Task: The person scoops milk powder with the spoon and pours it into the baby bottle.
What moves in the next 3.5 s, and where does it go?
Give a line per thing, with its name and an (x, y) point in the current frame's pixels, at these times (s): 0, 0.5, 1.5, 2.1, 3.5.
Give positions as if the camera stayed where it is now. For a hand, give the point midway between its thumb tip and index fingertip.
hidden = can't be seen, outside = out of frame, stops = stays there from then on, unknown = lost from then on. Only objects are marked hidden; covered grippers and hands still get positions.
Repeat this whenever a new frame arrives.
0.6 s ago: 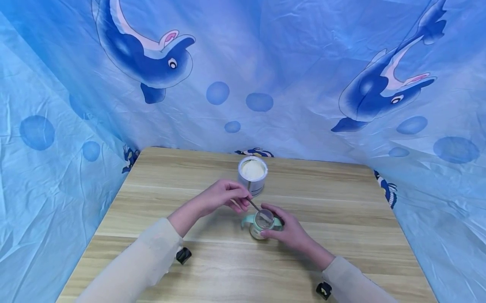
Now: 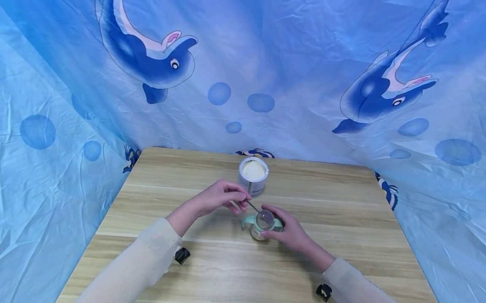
metal spoon: (259, 211) (258, 210) (258, 210) (258, 208) (243, 162)
left hand: (244, 199) (241, 198) (243, 196) (241, 191) (227, 150)
right hand: (258, 221) (257, 222) (258, 222) (258, 222) (290, 197)

